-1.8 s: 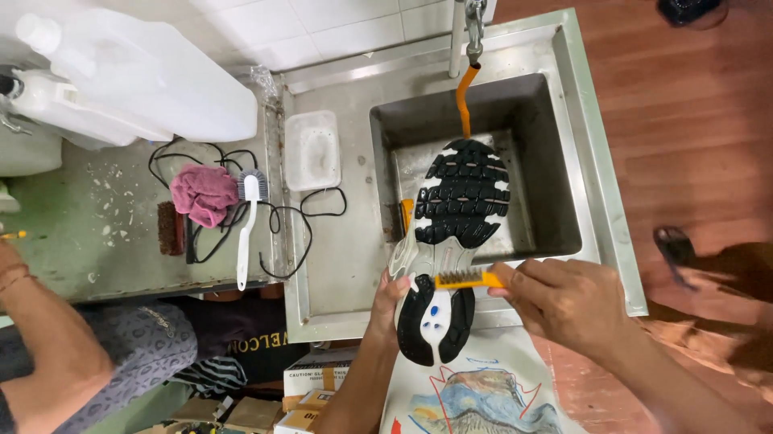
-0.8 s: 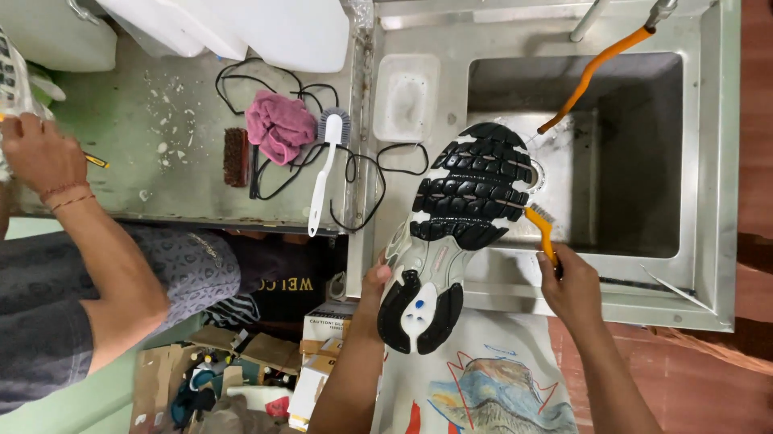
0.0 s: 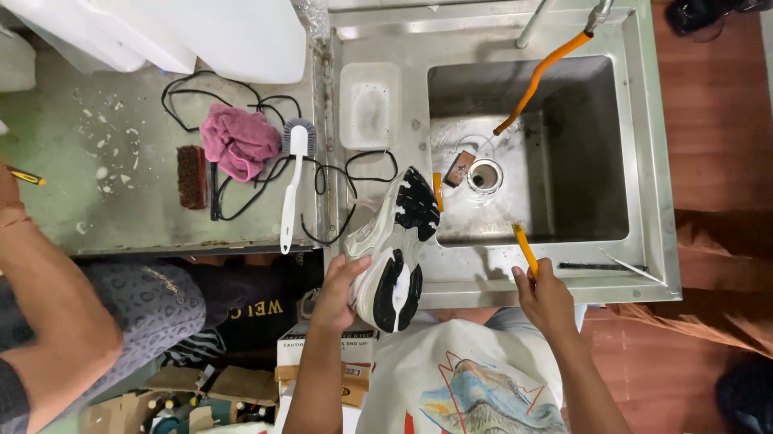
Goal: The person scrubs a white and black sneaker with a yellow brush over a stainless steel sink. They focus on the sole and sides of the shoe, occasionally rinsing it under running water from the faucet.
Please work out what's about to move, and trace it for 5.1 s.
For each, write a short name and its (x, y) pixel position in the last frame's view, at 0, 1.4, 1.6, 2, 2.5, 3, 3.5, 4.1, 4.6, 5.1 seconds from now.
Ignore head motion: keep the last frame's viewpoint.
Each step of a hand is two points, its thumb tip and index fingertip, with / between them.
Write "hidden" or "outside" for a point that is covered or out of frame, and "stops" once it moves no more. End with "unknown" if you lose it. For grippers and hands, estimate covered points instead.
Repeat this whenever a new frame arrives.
left hand: (366, 256)/(363, 258) (421, 287)/(386, 225) (427, 290)/(384, 225) (416, 275)/(373, 232) (403, 283)/(363, 240) (404, 289)/(371, 244) (402, 281)/(369, 237) (401, 275)/(374, 229) (400, 277)/(371, 227) (402, 281)/(376, 229)
right hand: (516, 271)/(528, 278) (433, 136)/(416, 124) (411, 111)/(406, 113) (426, 144)/(421, 140) (450, 253)/(438, 243) (448, 254)/(439, 249) (445, 264)/(438, 263) (443, 270)/(430, 257) (441, 253)/(431, 243) (438, 255)/(432, 243)

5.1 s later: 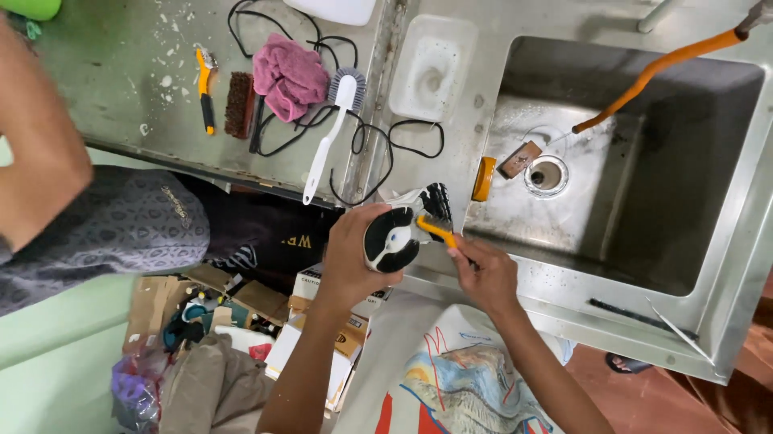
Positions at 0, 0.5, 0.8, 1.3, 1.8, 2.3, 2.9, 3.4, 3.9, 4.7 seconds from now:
left hand: (400, 272)/(386, 212) (401, 271)/(386, 211) (397, 271)/(382, 211) (400, 267)/(390, 205) (441, 283)/(385, 221) (428, 288)/(372, 229) (400, 266)/(377, 213) (408, 264)/(393, 207) (408, 253)/(395, 194) (412, 261)/(402, 204)
right hand: (453, 252)/(451, 237) (448, 252)/(446, 238) (444, 259)/(441, 245) (490, 251)/(484, 242) (576, 259)/(573, 245) (552, 271)/(554, 255) (467, 249)/(463, 241) (455, 227)/(449, 208) (455, 218)/(449, 198) (463, 190)/(456, 170)

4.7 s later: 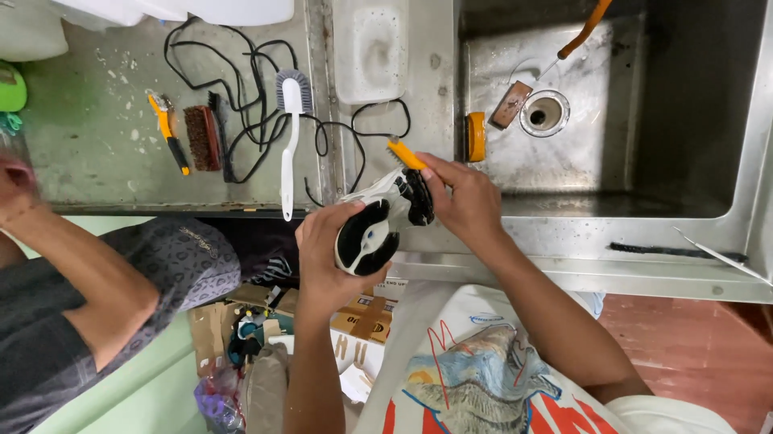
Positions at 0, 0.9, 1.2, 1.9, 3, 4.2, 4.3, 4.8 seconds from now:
left hand: (390, 262)/(361, 208) (380, 267)/(343, 211) (389, 265)/(349, 211) (398, 276)/(354, 230) (397, 281)/(354, 237) (395, 287)/(360, 243) (398, 286)/(363, 242) (408, 287)/(377, 248)
right hand: (430, 171)/(417, 152) (435, 223)/(429, 212) (439, 225)/(432, 213) (448, 234)/(443, 222) (449, 238)/(446, 224) (427, 235)/(424, 220) (430, 233)/(429, 217) (443, 238)/(444, 225)

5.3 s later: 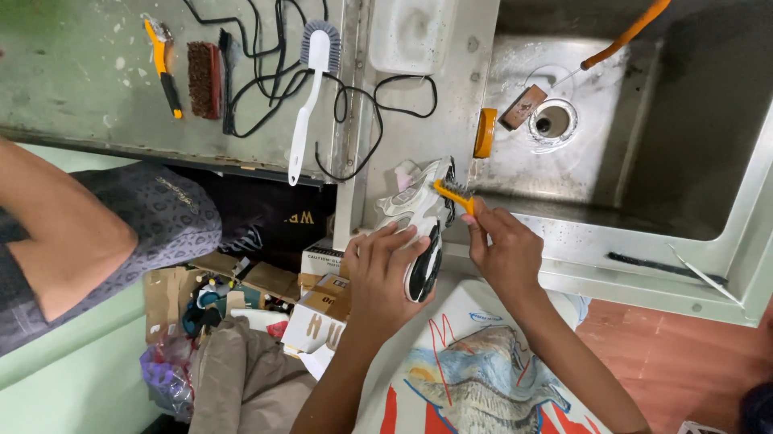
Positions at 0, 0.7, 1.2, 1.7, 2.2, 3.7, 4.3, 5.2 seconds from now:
left hand: (437, 277)/(428, 238) (409, 287)/(409, 269) (406, 298)/(414, 282) (394, 293)/(412, 282) (406, 282)/(379, 249) (449, 267)/(380, 248) (475, 273)/(395, 276) (473, 284)/(401, 268)
right hand: (468, 218)/(474, 204) (456, 247)/(452, 234) (470, 247)/(462, 243) (465, 242)/(459, 236) (468, 239)/(464, 234) (540, 222)/(549, 212) (577, 221)/(585, 204) (572, 266)/(572, 238)

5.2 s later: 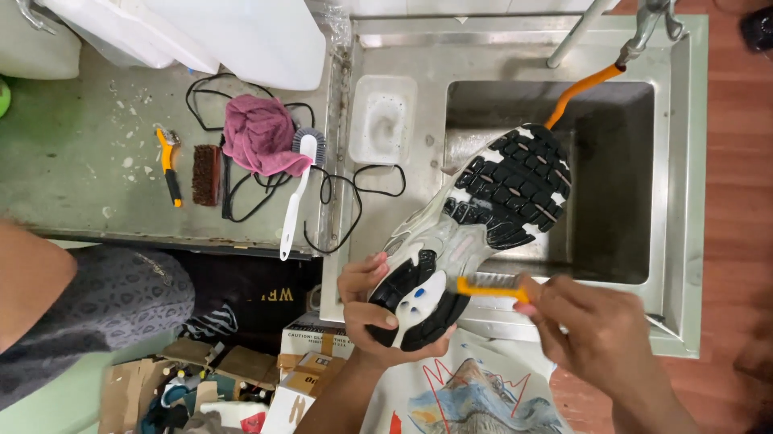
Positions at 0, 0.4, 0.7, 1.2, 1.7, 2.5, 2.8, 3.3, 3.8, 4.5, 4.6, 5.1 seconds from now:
left hand: (448, 329)/(389, 318) (458, 325)/(403, 311) (459, 330)/(412, 308) (465, 341)/(409, 308) (468, 338)/(414, 306) (473, 347)/(426, 278) (480, 348)/(429, 276) (461, 345)/(417, 259) (459, 338)/(419, 258) (454, 333)/(406, 263) (458, 333)/(414, 262) (464, 337)/(416, 256)
right hand: (522, 307)/(519, 285) (517, 298)/(517, 283) (500, 326)/(489, 300) (522, 306)/(510, 283) (538, 298)/(526, 281) (510, 312)/(500, 296) (492, 307)/(472, 305) (523, 267)/(502, 270) (513, 275)/(492, 270) (528, 280)/(528, 271) (520, 277)/(525, 272) (497, 293)/(503, 292)

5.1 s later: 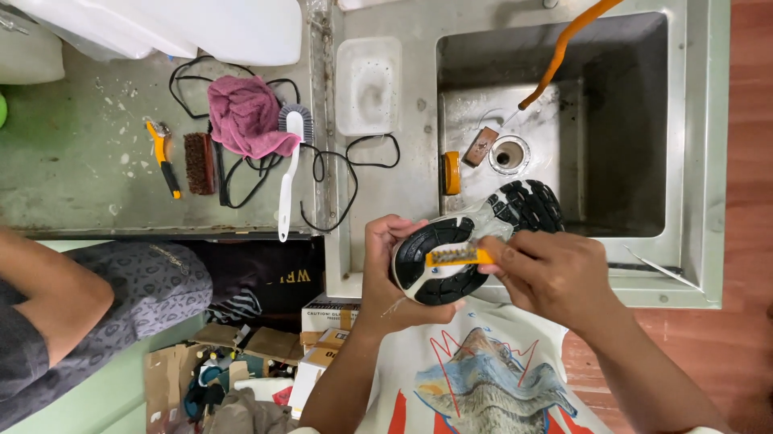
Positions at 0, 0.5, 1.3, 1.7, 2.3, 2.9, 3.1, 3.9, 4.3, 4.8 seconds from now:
left hand: (456, 305)/(403, 227) (461, 317)/(416, 226) (445, 340)/(440, 229) (453, 339)/(442, 229) (453, 323)/(426, 221) (455, 314)/(426, 228) (464, 319)/(431, 240) (474, 311)/(443, 277) (469, 309)/(445, 279) (473, 299)/(439, 267)
right hand: (487, 258)/(495, 256) (493, 255)/(512, 258) (516, 268)/(495, 256) (507, 292)/(495, 266) (507, 260)/(504, 253) (531, 243)/(519, 239) (512, 260)/(496, 250) (548, 251)/(542, 231) (550, 253)/(538, 247) (525, 261)/(523, 257)

